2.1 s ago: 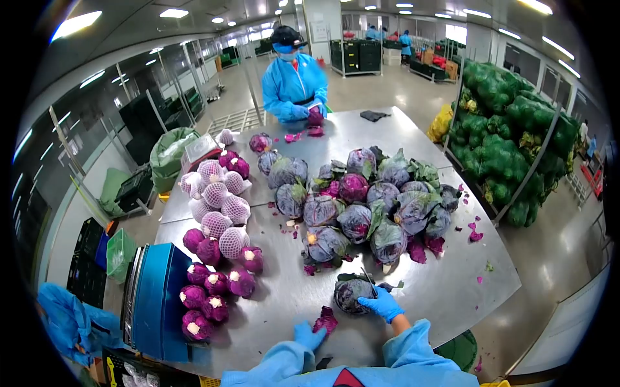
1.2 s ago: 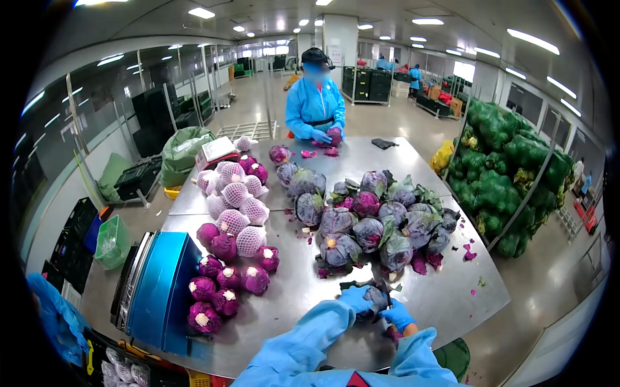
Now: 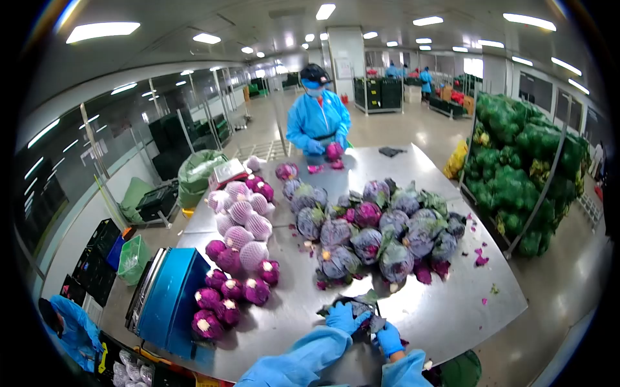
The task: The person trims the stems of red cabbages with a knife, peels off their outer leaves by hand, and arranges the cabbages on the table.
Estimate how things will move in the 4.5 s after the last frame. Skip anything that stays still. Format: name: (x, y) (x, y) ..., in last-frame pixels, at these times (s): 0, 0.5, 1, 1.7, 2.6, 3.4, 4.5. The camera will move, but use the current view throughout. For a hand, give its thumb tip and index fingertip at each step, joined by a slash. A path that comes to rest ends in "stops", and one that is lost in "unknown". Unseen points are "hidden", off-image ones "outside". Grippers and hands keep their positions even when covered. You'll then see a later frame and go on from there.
red cabbage: (362, 317) (373, 318) (373, 317) (362, 309) (352, 311) (345, 317) (352, 315)
small knife: (378, 312) (377, 303) (379, 294) (372, 292) (395, 293) (375, 297) (363, 319)
grey-purple outer leaf: hidden hidden hidden hidden (373, 316) (360, 304) (404, 298)
left hand: (368, 315)/(347, 306) (385, 328)/(384, 318) (392, 332)/(392, 317) (369, 321)/(364, 307) (366, 317)/(349, 300) (348, 320)/(349, 303) (358, 329)/(345, 300)
right hand: (375, 327)/(375, 326) (376, 324)/(383, 306) (377, 310)/(378, 306) (372, 307)/(375, 298) (387, 308)/(391, 299) (365, 302)/(362, 304) (367, 332)/(369, 333)

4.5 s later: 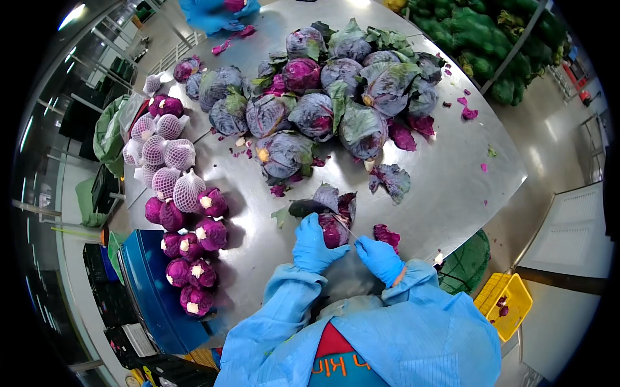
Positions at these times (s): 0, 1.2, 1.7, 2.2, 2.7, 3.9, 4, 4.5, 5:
red cabbage: (330, 230) (292, 245) (290, 242) (296, 245) (309, 248) (333, 237) (339, 236) (345, 238) (342, 244)
small knife: (347, 228) (369, 220) hidden hidden hidden (440, 207) (453, 230) (362, 249) (328, 222)
purple leaf scrap: (387, 237) (387, 237) (404, 247) (415, 254) (422, 252) hidden hidden hidden hidden
bunch of green-purple outer leaves: (318, 203) (318, 203) (302, 193) (430, 235) hidden hidden hidden hidden hidden
grey-purple outer leaf: (390, 181) (390, 181) (390, 181) (470, 231) hidden hidden hidden hidden hidden
dark purple cabbage leaf: hidden hidden hidden hidden hidden (421, 233) (436, 254) hidden hidden
left hand: (346, 247)/(313, 213) (305, 267)/(272, 236) (304, 257)/(269, 236) (309, 253)/(280, 232) (325, 268)/(293, 239) (347, 256)/(317, 223) (352, 256)/(321, 221) (354, 247)/(329, 224) (298, 295)/(291, 296)
right hand: (357, 246)/(361, 244) (362, 237)/(364, 243) (328, 197)/(320, 185) (438, 241)/(437, 226) (472, 251)/(475, 244) (436, 226)/(436, 221) (452, 246)/(456, 239) (366, 256)/(360, 240) (338, 243)/(340, 223)

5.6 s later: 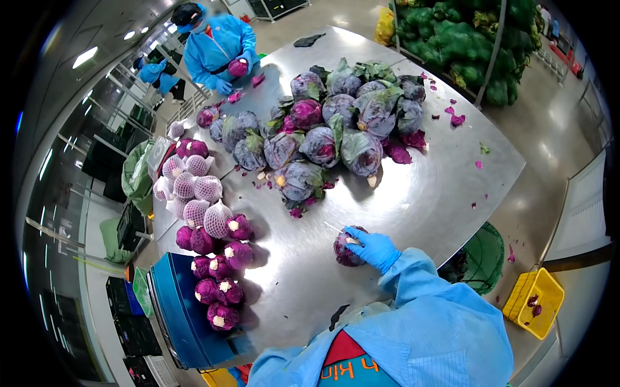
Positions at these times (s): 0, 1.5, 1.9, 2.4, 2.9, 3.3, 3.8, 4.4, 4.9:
red cabbage: (351, 247) (368, 238) (337, 249) (359, 237) (360, 235) (363, 231) (343, 249) (358, 242) (354, 251)
small knife: (337, 230) (372, 214) (370, 222) (367, 231) (358, 224) (359, 212) (365, 215) (372, 219) (355, 231)
round purple cabbage leaf: hidden (371, 225) (444, 232) hidden hidden hidden hidden hidden hidden
long purple cabbage leaf: hidden hidden hidden hidden hidden hidden (423, 228) (444, 222) (444, 222)
small purple cabbage leaf: hidden hidden hidden hidden hidden hidden hidden (374, 229) (408, 207)
left hand: (308, 351)/(302, 349) (377, 254)/(354, 222) (347, 262)/(312, 236) (372, 247)/(351, 226) (374, 244)/(351, 223) (377, 240)/(350, 221) (352, 262)/(324, 244) (370, 256)/(346, 232) (355, 272)/(348, 234)
right hand: (346, 245)/(347, 230) (376, 224)/(383, 228) (456, 227)/(464, 229) (370, 243)/(377, 224) (365, 234)/(367, 219) (367, 219)/(367, 219) (436, 219)/(442, 213) (380, 232)/(384, 227) (365, 237)/(362, 228)

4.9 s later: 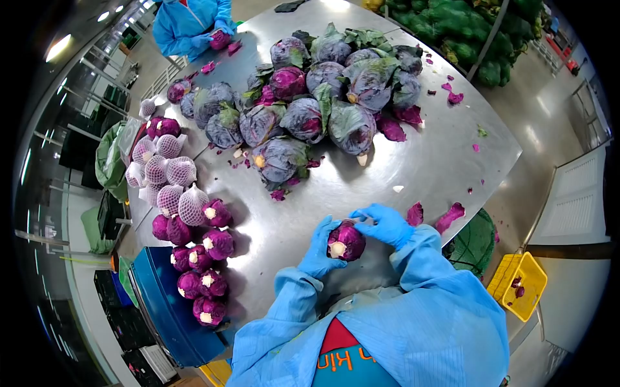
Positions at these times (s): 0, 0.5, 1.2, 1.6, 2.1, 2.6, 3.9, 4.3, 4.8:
red cabbage: (346, 242) (348, 240) (337, 241) (348, 242) (326, 241) (325, 245) (352, 243) (357, 241) (362, 238)
small knife: (347, 221) (330, 230) (377, 197) (384, 204) (372, 213) (360, 223) (358, 227) (361, 230) (358, 238)
purple cabbage leaf: hidden hidden (370, 221) (381, 230) (403, 228) (424, 225) stops
curled purple cabbage leaf: hidden hidden hidden hidden hidden (350, 243) (388, 256) stops
left hand: (347, 264)/(339, 223) (357, 249)/(337, 214) (340, 257)/(329, 219) (359, 259)/(348, 223) (330, 233)/(313, 224) (336, 252)/(314, 227) (365, 259)/(339, 229) (369, 259)/(346, 226) (372, 261)/(349, 221)
right hand: (359, 227)/(355, 216) (352, 229)/(346, 224) (386, 210)/(389, 206) (393, 216)/(398, 214) (389, 211)/(396, 202) (355, 225)/(358, 222) (366, 246)/(364, 233) (374, 247)/(369, 236) (377, 246)/(375, 236)

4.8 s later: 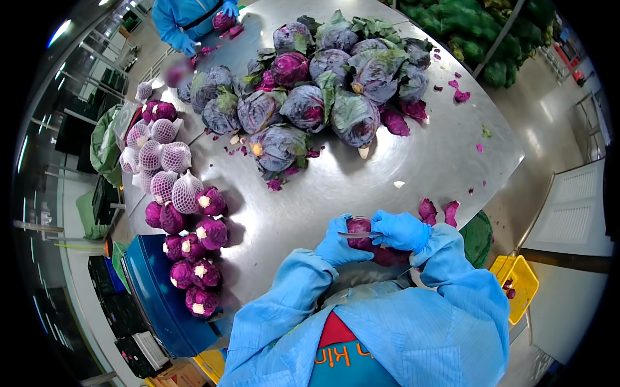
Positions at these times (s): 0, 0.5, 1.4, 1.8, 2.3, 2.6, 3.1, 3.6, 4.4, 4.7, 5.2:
red cabbage: (360, 234) (336, 224) (337, 227) (341, 226) (343, 223) (342, 231) (326, 246) (347, 228) (345, 217) (347, 215) (341, 229)
small knife: (356, 234) hidden hidden (340, 217) (339, 207) hidden hidden hidden (335, 203) (336, 199) (372, 188)
curled purple cabbage leaf: (390, 255) (375, 204) (422, 198) (439, 195) stops
magenta cabbage leaf: hidden hidden hidden hidden hidden hidden (382, 221) (457, 226) stops
left hand: (369, 258)/(348, 215) (345, 247)/(333, 202) (349, 243)/(319, 212) (353, 242)/(324, 210) (354, 238)/(326, 209) (355, 248)/(326, 214) (339, 267)/(308, 231) (359, 246)/(333, 211) (358, 232)/(332, 207) (360, 228)/(336, 206) (355, 248)/(324, 214)
right hand: (376, 244)/(374, 234) (402, 221)/(406, 201) (426, 199)/(433, 192) (353, 226)/(364, 231) (349, 218)/(345, 205) (351, 213)/(350, 203) (404, 209)/(409, 205) (388, 228)/(393, 212) (348, 215)/(348, 198) (348, 209)/(349, 200) (359, 203)/(364, 196)

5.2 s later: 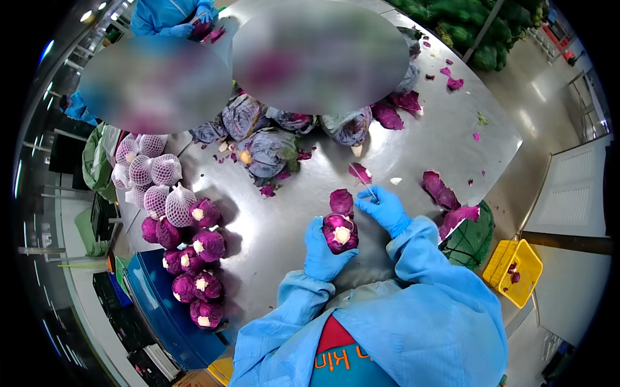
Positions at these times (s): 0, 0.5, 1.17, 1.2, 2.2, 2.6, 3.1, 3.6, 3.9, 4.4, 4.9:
red cabbage: (339, 233) (336, 235) (334, 232) (334, 231) (327, 237) (329, 236) (328, 235) (333, 236) (332, 236) (331, 239) (334, 234)
small knife: (368, 189) (342, 207) (335, 194) (335, 192) (333, 221) (327, 226) (340, 224) (351, 223) (349, 219) (347, 212) (344, 205)
left hand: (355, 252)/(320, 219) (350, 257)/(317, 220) (341, 257)/(315, 221) (340, 258)/(314, 223) (339, 261)/(314, 219) (339, 259)/(319, 216) (339, 255)/(317, 218) (347, 254)/(313, 224) (346, 239)/(314, 221) (345, 248)/(316, 225) (349, 247)/(318, 224)
right hand: (355, 205)/(360, 197) (342, 223)/(345, 217) (342, 215)/(338, 208) (342, 213)/(338, 208) (347, 242)/(339, 224) (347, 239)/(342, 226) (374, 223)/(385, 210) (350, 238)/(349, 231) (352, 246)/(353, 241) (373, 212)/(376, 203) (342, 229)/(345, 222)

